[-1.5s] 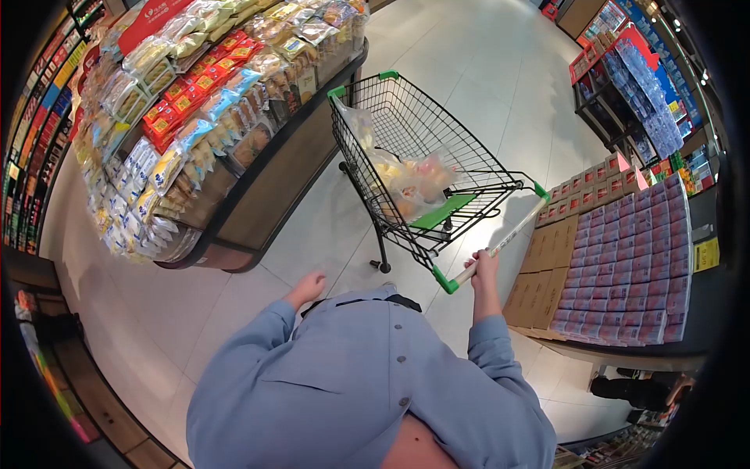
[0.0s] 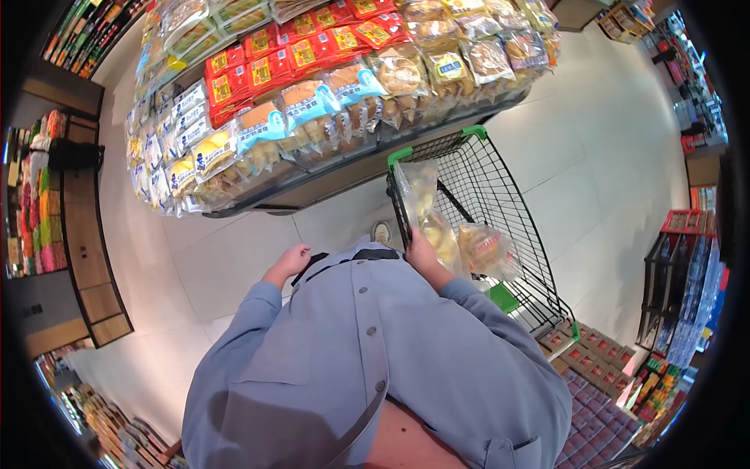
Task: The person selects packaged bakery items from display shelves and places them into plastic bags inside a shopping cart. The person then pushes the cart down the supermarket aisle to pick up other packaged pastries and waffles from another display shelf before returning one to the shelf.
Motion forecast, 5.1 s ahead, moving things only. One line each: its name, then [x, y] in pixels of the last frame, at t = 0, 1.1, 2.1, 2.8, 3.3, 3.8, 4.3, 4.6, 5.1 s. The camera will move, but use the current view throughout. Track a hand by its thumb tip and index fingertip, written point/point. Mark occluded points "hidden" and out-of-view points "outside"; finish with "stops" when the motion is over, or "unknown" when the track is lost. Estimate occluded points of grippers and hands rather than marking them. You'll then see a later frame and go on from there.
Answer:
black wire shopping cart with green trim: [480, 234] [456, 206] [318, 112] stops
red packet with a round pastry: [226, 91] [226, 91] [263, 148] [248, 147] [255, 155] [255, 159] [257, 151] [263, 144] [259, 144]
left hand: [308, 254]/[308, 248] [202, 141]/[210, 135] [221, 152]/[226, 150] [209, 157]/[201, 132] [229, 157]/[229, 156] [231, 160]/[231, 161] [233, 155]/[238, 148] [240, 161]/[247, 145] [226, 158]/[228, 136]
right hand: [411, 242]/[408, 227] [397, 196]/[407, 184] [258, 137]/[252, 146] [248, 138]/[244, 131] [247, 145]/[248, 140] [253, 145]/[251, 144] [261, 135]/[258, 137] [276, 116]/[265, 115] [273, 131]/[260, 120]

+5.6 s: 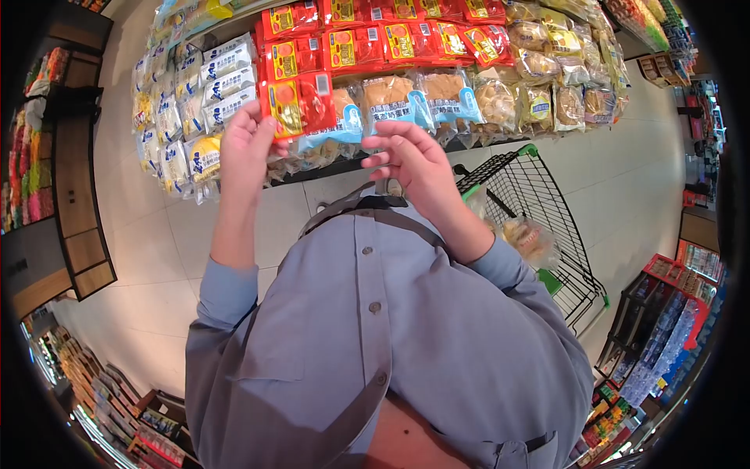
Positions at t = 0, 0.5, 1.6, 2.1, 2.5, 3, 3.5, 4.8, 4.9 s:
black wire shopping cart with green trim: [527, 229] [527, 229] [547, 247] [555, 247] [556, 243] [554, 240] [550, 241] [528, 230] [528, 230]
red packet with a round pastry: [296, 106] [288, 59] stops
clear packet of yellow-striped bread: [537, 66] [537, 66] [537, 66] [537, 66] [537, 66] [537, 66] [537, 66] [368, 162] [349, 159]
left hand: [273, 117]/[274, 101] [284, 72]/[268, 45] [358, 111]/[363, 76] [490, 73]/[491, 43] [493, 60]/[502, 39] [496, 61]/[501, 40] [537, 85]/[545, 51] [341, 156]/[344, 136] [318, 155]/[329, 141]
right hand: [395, 138]/[375, 129] [489, 203]/[494, 206] [455, 214]/[462, 218] [463, 210]/[469, 207] [464, 218]/[464, 215] [468, 215]/[468, 210] [468, 215]/[470, 208] [410, 155]/[394, 135] [391, 156]/[371, 141]

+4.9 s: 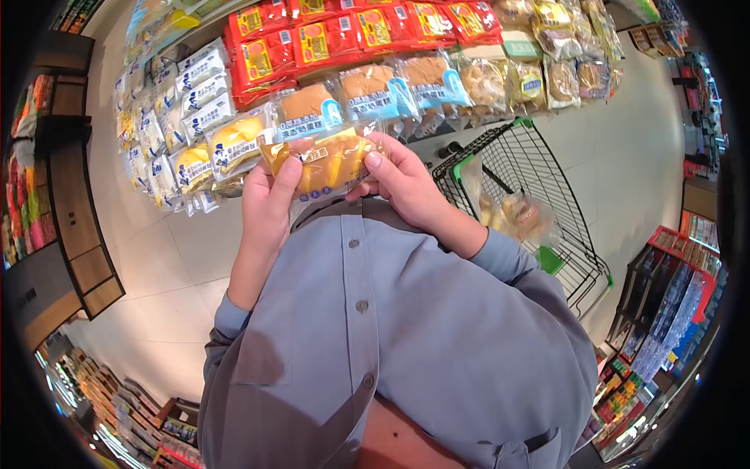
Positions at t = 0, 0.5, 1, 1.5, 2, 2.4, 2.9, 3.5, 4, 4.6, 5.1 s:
clear packet of yellow-striped bread: [325, 162] [315, 145] [352, 149] [392, 148] [405, 156] [386, 163] [363, 166] [361, 162] [370, 164] [382, 158] [396, 172]
left hand: [292, 161]/[305, 143] [271, 148]/[292, 133] [308, 150]/[327, 141] [351, 140]/[373, 139] [372, 148]/[387, 146] [381, 184]/[372, 143] [361, 185]/[339, 135] [351, 174]/[342, 138] [358, 165]/[358, 150] [373, 184]/[366, 140] [365, 202]/[388, 153]
right hand: [370, 153]/[349, 138] [356, 124]/[333, 125] [407, 136]/[372, 139] [453, 146]/[418, 140] [469, 152]/[436, 146] [423, 182]/[417, 155] [387, 193]/[392, 163] [386, 179]/[389, 159] [398, 167]/[397, 159] [436, 156]/[413, 129] [451, 177]/[432, 121]

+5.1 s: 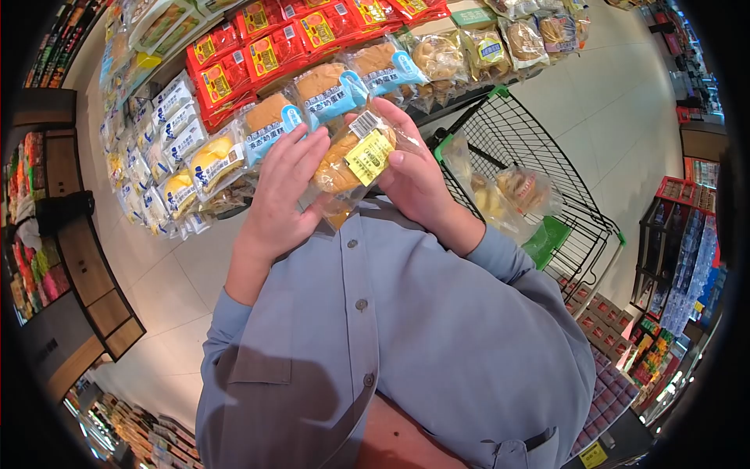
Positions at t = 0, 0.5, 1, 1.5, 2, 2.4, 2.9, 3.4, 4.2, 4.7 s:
black wire shopping cart with green trim: [519, 185] [519, 185] [519, 185] [519, 185] [530, 197] stops
clear packet of yellow-striped bread: [353, 159] [338, 148] [389, 111] [472, 10] stops
left hand: [326, 194]/[331, 140] [318, 177]/[315, 160] [387, 126]/[383, 121] [481, 11]/[477, 20] [474, 26]/[456, 7] [466, 21]/[448, 4] [426, 19]/outside [450, 2]/outside outside outside
right hand: [396, 150]/[375, 101] [392, 139]/[373, 116] [451, 109]/[432, 114] [514, 115]/[491, 117] [479, 177]/[480, 176] [470, 185]/[473, 180] [467, 184]/[466, 183] stops

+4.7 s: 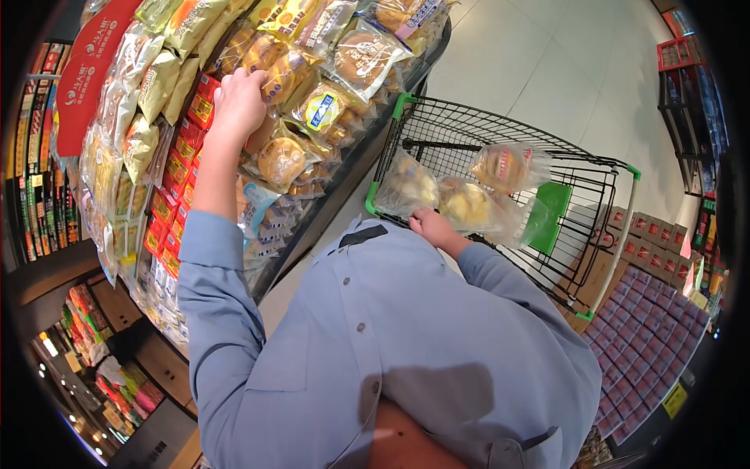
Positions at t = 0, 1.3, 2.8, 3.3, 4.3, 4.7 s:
left hand: [254, 94]/[263, 77] [334, 38]/[313, 10] [297, 87]/[286, 48] [294, 77]/[277, 45] [250, 121]/[229, 93] [243, 138]/[229, 116]

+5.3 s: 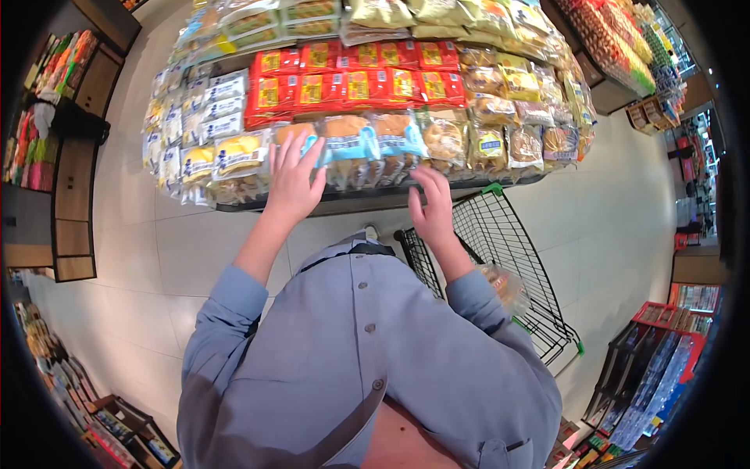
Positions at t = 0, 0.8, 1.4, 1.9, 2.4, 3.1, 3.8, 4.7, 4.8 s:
black wire shopping cart with green trim: [492, 270] [463, 308] [482, 299] [487, 289] [466, 304] [398, 347] [371, 314] [312, 325] [302, 328]
left hand: [323, 170]/[324, 143] [273, 204]/[260, 169] [292, 262]/[284, 242] [296, 341]/[290, 332] [273, 354]/[270, 347] [268, 396]/[268, 393] [226, 377]/[225, 374] [182, 348]/[184, 346] [174, 347]/[176, 346]
right hand: [414, 190]/[416, 173] [402, 272]/[417, 256] [432, 293]/[444, 279] [428, 299]/[429, 294] [407, 316]/[409, 317] [322, 332]/[332, 322] [288, 317]/[295, 315] [245, 319]/[253, 317] [239, 321]/[247, 318]

